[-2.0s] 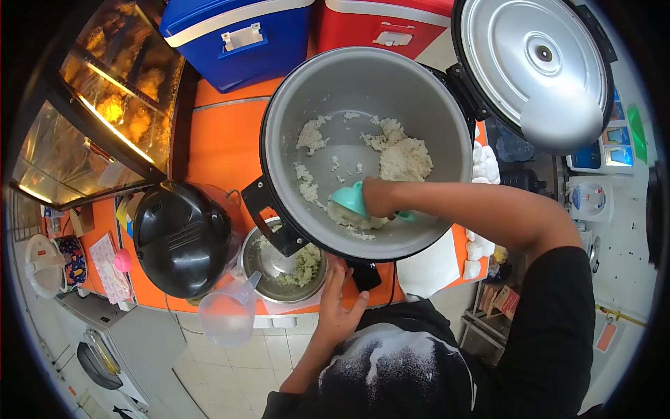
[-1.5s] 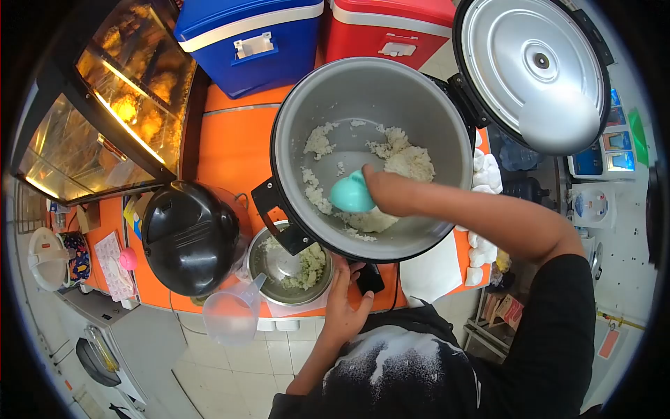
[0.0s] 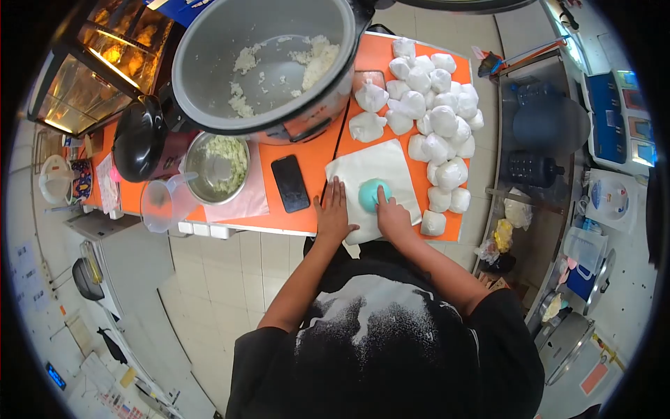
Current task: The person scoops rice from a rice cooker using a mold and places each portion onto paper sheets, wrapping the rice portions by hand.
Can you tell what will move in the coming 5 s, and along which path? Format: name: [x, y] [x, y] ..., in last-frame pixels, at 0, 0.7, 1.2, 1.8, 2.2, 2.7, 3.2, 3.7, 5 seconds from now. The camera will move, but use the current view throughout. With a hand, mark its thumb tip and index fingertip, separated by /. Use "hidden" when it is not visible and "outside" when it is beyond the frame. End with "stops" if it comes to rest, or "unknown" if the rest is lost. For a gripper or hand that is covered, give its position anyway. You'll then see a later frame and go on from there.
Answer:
teal rice mold scoop: [374, 195] [423, 110] [421, 114] [403, 101] stops
white wrapping paper sheet: [373, 186] [374, 196] [373, 196] [364, 201] [365, 206] [368, 217] [373, 207] [370, 189] [370, 193]
left hand: [357, 228]/[341, 183] [331, 174]/[320, 166] [328, 173]/[323, 172] [338, 220]/[337, 218] [329, 201]/[332, 190] [349, 220]/[346, 223] [365, 206]/[361, 202] [352, 193]/[346, 187] [355, 187]/[360, 178]
right hand: [376, 209]/[383, 189] [429, 123]/[441, 108] [432, 129]/[438, 114] [371, 212]/[365, 188] [377, 234]/[372, 206] [380, 241]/[379, 215] [385, 197]/[384, 195] [388, 181]/[388, 170] [385, 189]/[380, 181]

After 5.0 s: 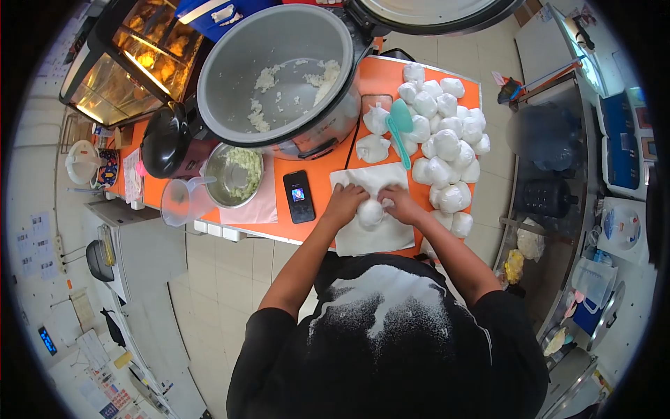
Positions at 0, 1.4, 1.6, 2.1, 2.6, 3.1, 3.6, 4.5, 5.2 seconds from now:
teal rice mold scoop: [399, 123] [399, 123] [399, 123] [421, 99] [255, 62] [298, 120] [258, 98] [265, 122] [298, 113]
white wrapping paper sheet: [371, 212] [436, 91] [429, 86] hidden hidden hidden hidden hidden hidden
left hand: [358, 205]/[363, 197] [352, 215]/[338, 196] [307, 222]/[293, 209] [249, 164]/[226, 151] [268, 173]/[236, 151] [276, 168]/[254, 147] [263, 172]/[239, 144] [258, 178]/[238, 146] [253, 176]/[229, 141]
right hand: [386, 208]/[382, 201] [427, 93]/[440, 93] [415, 118]/[424, 113] [411, 149]/[421, 140] [273, 52]/[271, 38] [322, 128]/[331, 128] [271, 109]/[278, 113] [279, 134]/[283, 139] [309, 115]/[316, 115]

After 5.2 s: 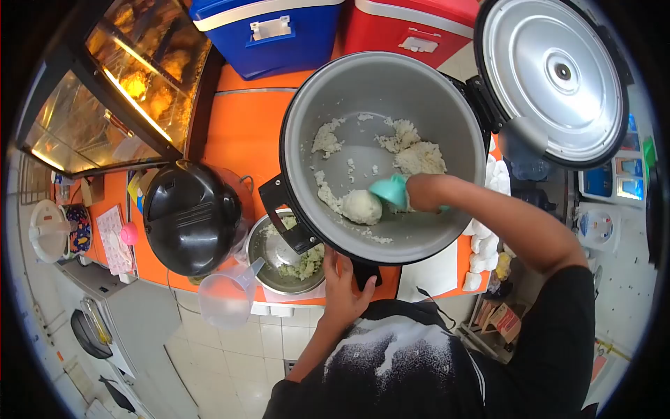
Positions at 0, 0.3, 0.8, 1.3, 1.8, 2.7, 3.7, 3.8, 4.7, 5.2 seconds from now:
teal rice mold scoop: [392, 192] [340, 202] [432, 209] [425, 268] [426, 264] [465, 197] stops
molded rice portion: [361, 206] [327, 206] [420, 211] hidden hidden [420, 257] [420, 257] [420, 257] hidden hidden
left hand: [372, 278]/[345, 245] [369, 281]/[343, 245] [362, 281]/[338, 253] [413, 291]/[414, 255] [412, 289]/[413, 258] [422, 289]/[425, 274] [416, 271]/[418, 267] [415, 267]/[416, 264] [409, 279]/[409, 278] [401, 276]/[401, 274]
right hand: [414, 200]/[419, 199] [366, 218]/[375, 228] [470, 222]/[474, 231] [438, 283]/[443, 271] [430, 276]/[434, 256] [442, 248]/[444, 232] [450, 294]/[452, 274] unknown

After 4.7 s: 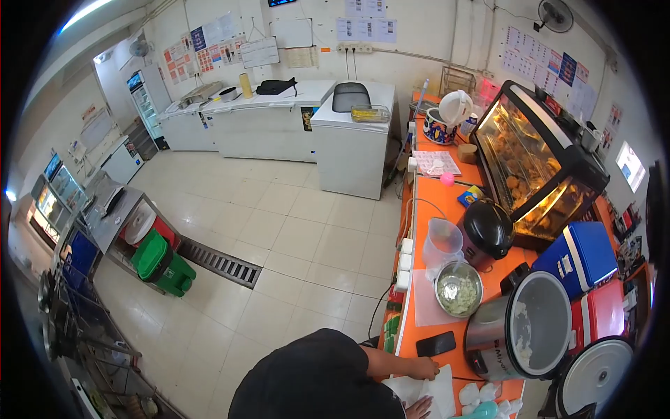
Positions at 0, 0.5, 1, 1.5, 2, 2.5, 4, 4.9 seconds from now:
white wrapping paper sheet: [427, 394] [429, 392] [432, 388] [435, 391] [437, 402] outside [436, 414] [424, 410]
left hand: [425, 380]/[428, 378] [422, 375]/[422, 376] [415, 383]/[417, 377] [425, 375]/[425, 375] [425, 377]/[431, 379] [423, 375]/[428, 375] [421, 387]/[425, 381] [404, 388]/[414, 387]
right hand: [422, 359]/[441, 344] [421, 355]/[440, 340] [408, 351]/[426, 334] [405, 400]/[427, 389] [416, 404]/[437, 402] [400, 405]/[423, 403] [433, 408]/[432, 407] [410, 414]/[420, 411]

